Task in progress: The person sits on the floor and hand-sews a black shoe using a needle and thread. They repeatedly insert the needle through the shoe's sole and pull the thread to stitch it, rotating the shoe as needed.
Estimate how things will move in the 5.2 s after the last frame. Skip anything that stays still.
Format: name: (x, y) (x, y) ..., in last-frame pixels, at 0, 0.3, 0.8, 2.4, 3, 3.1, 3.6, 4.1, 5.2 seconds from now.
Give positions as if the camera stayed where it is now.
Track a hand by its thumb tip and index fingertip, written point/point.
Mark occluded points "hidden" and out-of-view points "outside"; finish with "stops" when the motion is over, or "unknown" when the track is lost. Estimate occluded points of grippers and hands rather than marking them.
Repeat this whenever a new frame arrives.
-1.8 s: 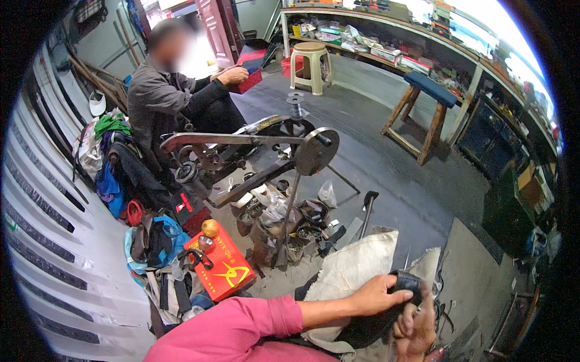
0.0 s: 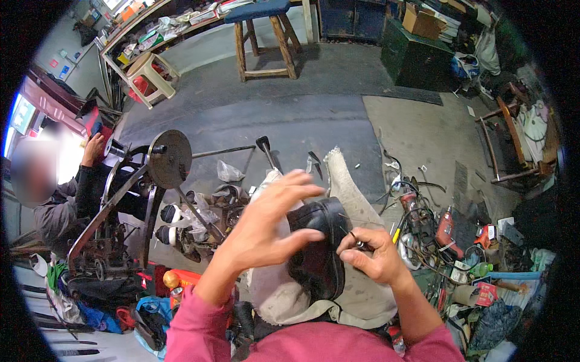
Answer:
black leather shoe: (321, 246) (332, 257) (331, 256) (329, 245) (342, 265) (342, 266) (338, 267) (336, 264) (329, 255)
stitching awl needle: (359, 244) (367, 245) hidden (373, 223) (374, 227) (375, 229) (378, 232) (381, 227) (353, 230)
left hand: (310, 235)/(311, 195) (345, 235)/(350, 212) (349, 233)/(352, 210) (95, 194)/(72, 175) (352, 232)/(353, 225) (351, 232)/(352, 226) (352, 230)/(356, 221) (353, 225)/(354, 217) (322, 217)/(322, 211)
right hand: (343, 258)/(345, 255) (346, 257)/(362, 252) (363, 240)/(366, 243) (365, 225)/(364, 221) (364, 233)/(364, 226) (365, 236)/(364, 230) (372, 236)/(374, 216) (375, 233)/(378, 215) (352, 235)/(351, 232)

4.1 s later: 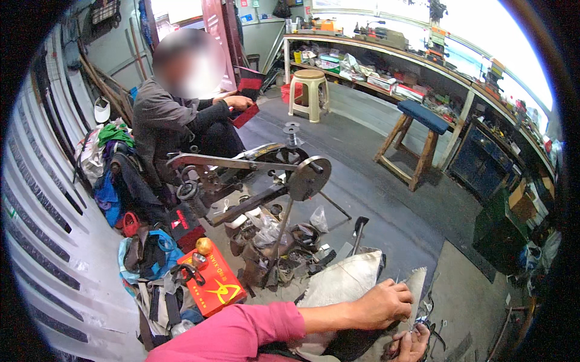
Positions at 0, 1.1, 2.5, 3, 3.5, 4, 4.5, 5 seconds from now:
black leather shoe: (362, 339) (371, 329) hidden hidden hidden (382, 300) stops
stitching awl needle: (412, 332) (398, 322) (421, 327) hidden hidden hidden hidden hidden
left hand: (399, 320)/(403, 315) (392, 301)/(395, 297) (405, 304)/(404, 297) (396, 299)/(401, 289) (362, 311)/(363, 304) (365, 277)/(366, 290) (315, 275)/(311, 286) (299, 284)/(298, 297)
right hand: (407, 333)/(415, 324) (396, 325)/(395, 323) (440, 322)/(427, 323) (404, 315)/(403, 319) (396, 315)/(401, 325) (394, 315)/(399, 327) (390, 315)/(397, 327) (392, 315)/(395, 321)

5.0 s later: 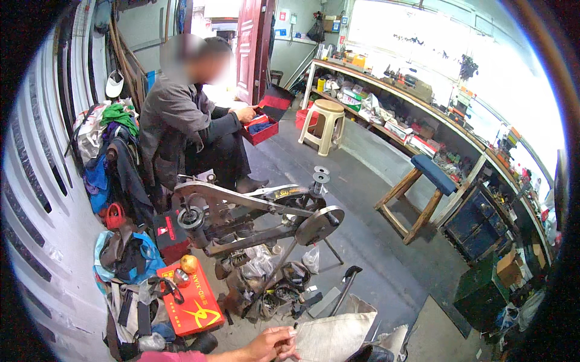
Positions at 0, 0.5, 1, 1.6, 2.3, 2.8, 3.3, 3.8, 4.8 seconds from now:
black leather shoe: (372, 356) (372, 356) outside (378, 361) outside stops
left hand: (291, 332)/(288, 344) (313, 336)/(316, 320) outside/(368, 361) outside (273, 118)/(278, 117) (248, 132)/(253, 126) (251, 139)/(253, 133) (271, 147)/(282, 137) (313, 178)/(320, 164)

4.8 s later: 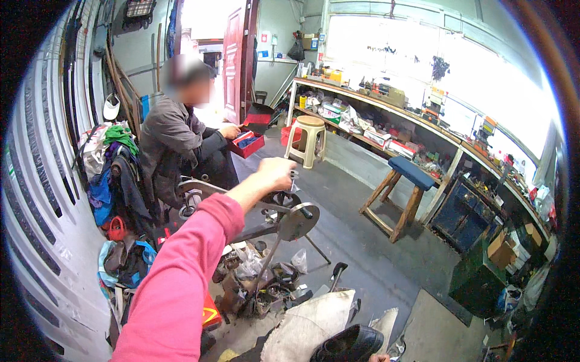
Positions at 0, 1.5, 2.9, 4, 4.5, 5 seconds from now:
black leather shoe: (350, 347) (355, 349) (361, 339) (349, 353) stops
left hand: (288, 180)/(294, 169) (345, 359)/(348, 347) outside/(343, 355) outside/(336, 355) (346, 361)/(347, 352) (348, 358)/(351, 350)
right hand: (371, 356)/(370, 358) (373, 357)/(370, 360) (377, 357)/(373, 359) outside outside outside/(378, 352)

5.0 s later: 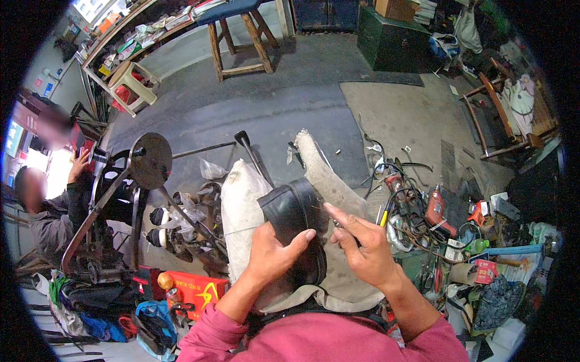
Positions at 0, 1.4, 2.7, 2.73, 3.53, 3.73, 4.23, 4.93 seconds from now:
black leather shoe: (299, 230) (310, 223) (298, 196) (300, 196) (302, 192) (310, 203) (315, 204) (310, 221)
left hand: (310, 232)/(307, 218) (325, 224)/(314, 224) (323, 230)/(311, 226) (323, 230)/(310, 225) (312, 228)/(303, 218) (303, 218)/(289, 202) (323, 221)/(312, 210) (285, 224)/(286, 223)
right hand: (337, 231)/(330, 203) (342, 226)/(336, 207) (339, 186)/(336, 171) (336, 188)/(332, 170) (319, 189)/(317, 164) (320, 192)/(313, 171) (324, 189)/(321, 169) (341, 211)/(334, 185)

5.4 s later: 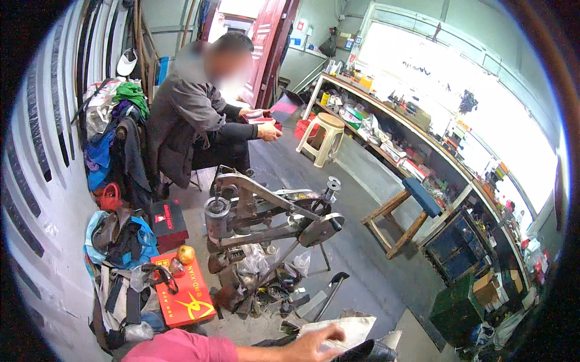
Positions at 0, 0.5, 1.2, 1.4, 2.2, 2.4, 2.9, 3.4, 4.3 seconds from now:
black leather shoe: (370, 354) (372, 357) (370, 352) (373, 344) outside outside outside outside outside
left hand: (341, 352)/(343, 338) outside/(367, 358) outside outside/(361, 361) outside outside outside outside/(360, 361) outside/(368, 357)
right hand: outside/(384, 353) outside/(380, 358) outside outside outside outside outside outside outside

